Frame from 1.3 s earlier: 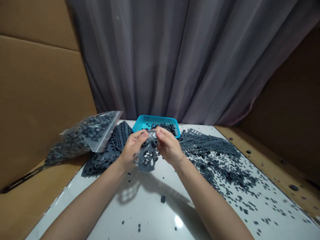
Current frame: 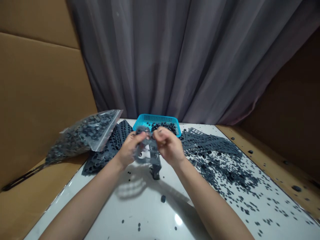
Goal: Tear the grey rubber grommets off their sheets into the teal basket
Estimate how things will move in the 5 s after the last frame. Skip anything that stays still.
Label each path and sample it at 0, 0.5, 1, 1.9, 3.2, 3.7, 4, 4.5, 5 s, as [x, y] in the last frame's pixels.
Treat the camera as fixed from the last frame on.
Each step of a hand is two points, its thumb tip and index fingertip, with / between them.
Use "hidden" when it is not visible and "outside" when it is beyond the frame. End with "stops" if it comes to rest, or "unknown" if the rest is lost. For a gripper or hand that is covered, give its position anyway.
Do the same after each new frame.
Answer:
stripped grey perforated rubber sheet: [149, 151] [146, 153] [150, 157] [147, 157] [145, 159] [145, 156] [147, 156] [132, 151] [185, 132]
left hand: [146, 132]/[147, 137] [144, 126]/[141, 135] [153, 133]/[149, 140] [153, 139]/[151, 151] [147, 131]/[143, 139] [150, 134]/[149, 141] [146, 133]/[147, 141] [129, 122]/[126, 130] unknown
right hand: [162, 127]/[167, 137] [174, 121]/[169, 135] [173, 120]/[165, 136] [153, 135]/[157, 143] [167, 120]/[166, 123] [147, 137]/[156, 139] [164, 124]/[166, 136] [176, 118]/[170, 134] [162, 119]/[165, 125]

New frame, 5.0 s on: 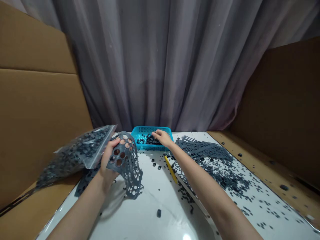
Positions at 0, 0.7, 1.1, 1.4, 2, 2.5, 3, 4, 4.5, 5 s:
stripped grey perforated rubber sheet: [165, 145] [205, 125] [202, 151] stops
grey rubber sheet full of grommets: [113, 155] [113, 155] [113, 155] [113, 155] [113, 155] [125, 148] [158, 192] [157, 196] [151, 193] [154, 194]
right hand: [154, 131]/[157, 136] [223, 145]/[218, 144] [222, 148]/[225, 146] [223, 152]/[221, 146] [130, 175]/[128, 164] [133, 133]/[129, 133] [157, 149]/[157, 147] [155, 178]/[160, 184] [155, 170]/[158, 175] [163, 158]/[163, 165]

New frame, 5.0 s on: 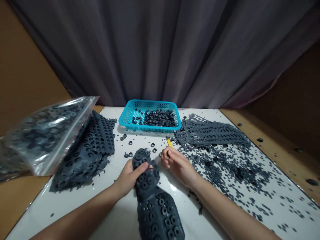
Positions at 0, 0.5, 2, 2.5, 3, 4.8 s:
grey rubber sheet full of grommets: [153, 197] [154, 193] [131, 144] stops
teal plastic basket: [150, 116] [150, 116] [174, 172] [160, 216] [160, 206] [141, 229]
left hand: [147, 162]/[149, 165] [151, 163]/[153, 158] [121, 187]/[124, 191] outside outside [122, 207]/[126, 212]
right hand: [168, 152]/[167, 160] [174, 151]/[176, 148] [176, 164]/[165, 150] [220, 198]/[205, 177] [202, 204]/[197, 176] [210, 214]/[196, 182]

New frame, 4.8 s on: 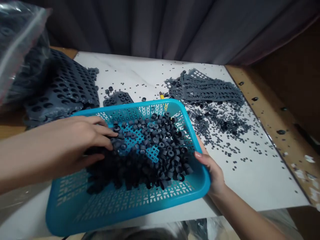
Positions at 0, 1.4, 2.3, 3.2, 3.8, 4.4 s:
teal plastic basket: [131, 163] [131, 158] [137, 155] [144, 152] [148, 150] [148, 150]
left hand: [108, 147]/[114, 151] [150, 131]/[154, 132] [138, 136]/[150, 131] [122, 153]/[135, 162] [125, 141]/[128, 143] [115, 139]/[118, 138]

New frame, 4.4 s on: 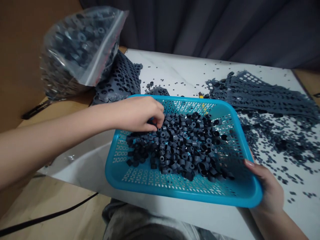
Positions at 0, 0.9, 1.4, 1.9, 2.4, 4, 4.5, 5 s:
teal plastic basket: [181, 147] [178, 146] [174, 146] [173, 147] [174, 147] [177, 144] [180, 145] [182, 147]
left hand: [158, 128]/[159, 127] [165, 120]/[170, 119] [176, 138]/[174, 138] [167, 138]/[167, 136] unknown

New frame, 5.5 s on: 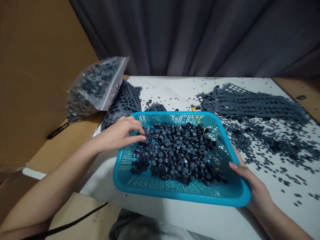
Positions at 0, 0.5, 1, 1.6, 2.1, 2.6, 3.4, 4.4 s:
teal plastic basket: [178, 156] [174, 152] [172, 153] [171, 154] [172, 154] [172, 155] stops
left hand: [148, 139]/[144, 139] [161, 169]/[173, 161] [173, 146]/[181, 148] [184, 148]/[181, 145] [184, 151]/[186, 149] [191, 135]/[193, 138] [194, 152]/[195, 149] [187, 137]/[193, 133]

